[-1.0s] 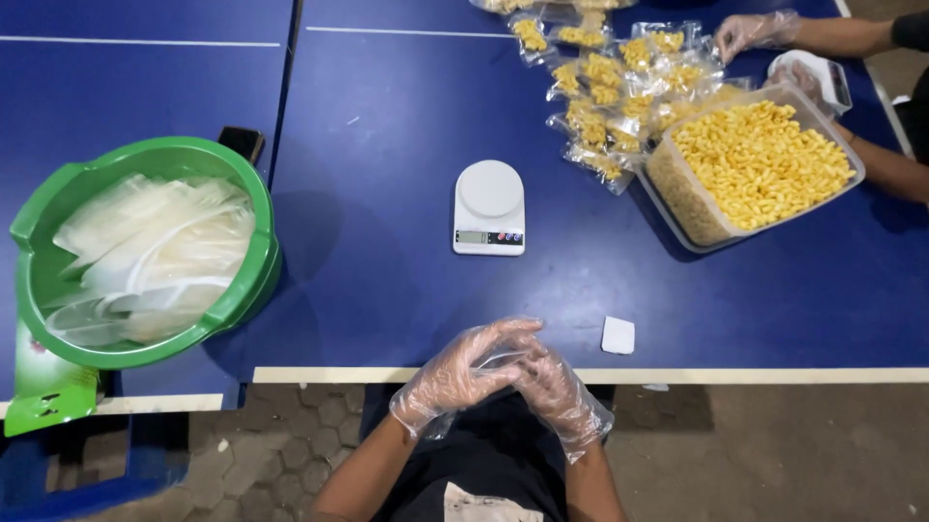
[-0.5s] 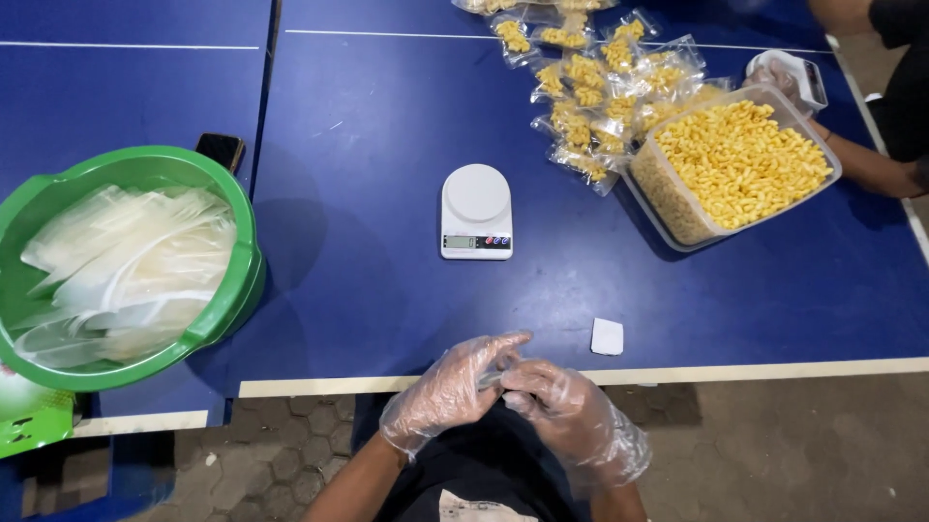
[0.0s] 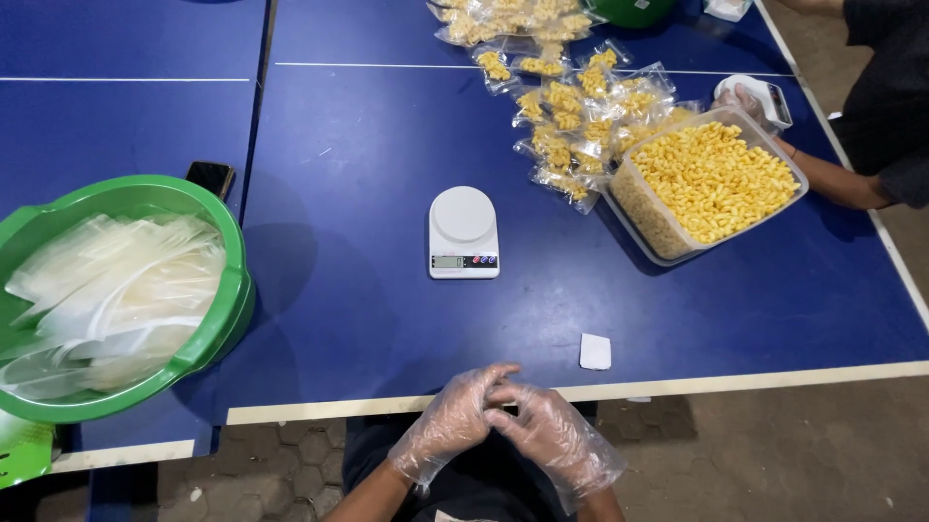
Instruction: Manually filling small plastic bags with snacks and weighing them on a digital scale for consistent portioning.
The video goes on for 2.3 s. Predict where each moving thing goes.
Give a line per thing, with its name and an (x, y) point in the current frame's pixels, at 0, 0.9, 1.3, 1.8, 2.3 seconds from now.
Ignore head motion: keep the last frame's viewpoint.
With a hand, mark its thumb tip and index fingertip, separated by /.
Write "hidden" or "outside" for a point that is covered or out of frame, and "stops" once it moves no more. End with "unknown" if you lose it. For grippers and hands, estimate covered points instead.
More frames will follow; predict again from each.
small clear plastic bag: (501, 397) (460, 355) (490, 349) (528, 313) (544, 299)
handful of yellow puffed snacks: hidden hidden hidden (679, 175) (743, 154)
left hand: (491, 408)/(521, 369) (508, 359)/(510, 345) (538, 352)/(547, 337) (567, 314)/(576, 300) (583, 301)/(589, 291)
right hand: (485, 413)/(483, 401) (532, 357)/(528, 337) (680, 171)/(679, 163) (654, 161)/(669, 145) (733, 133)/(742, 129)

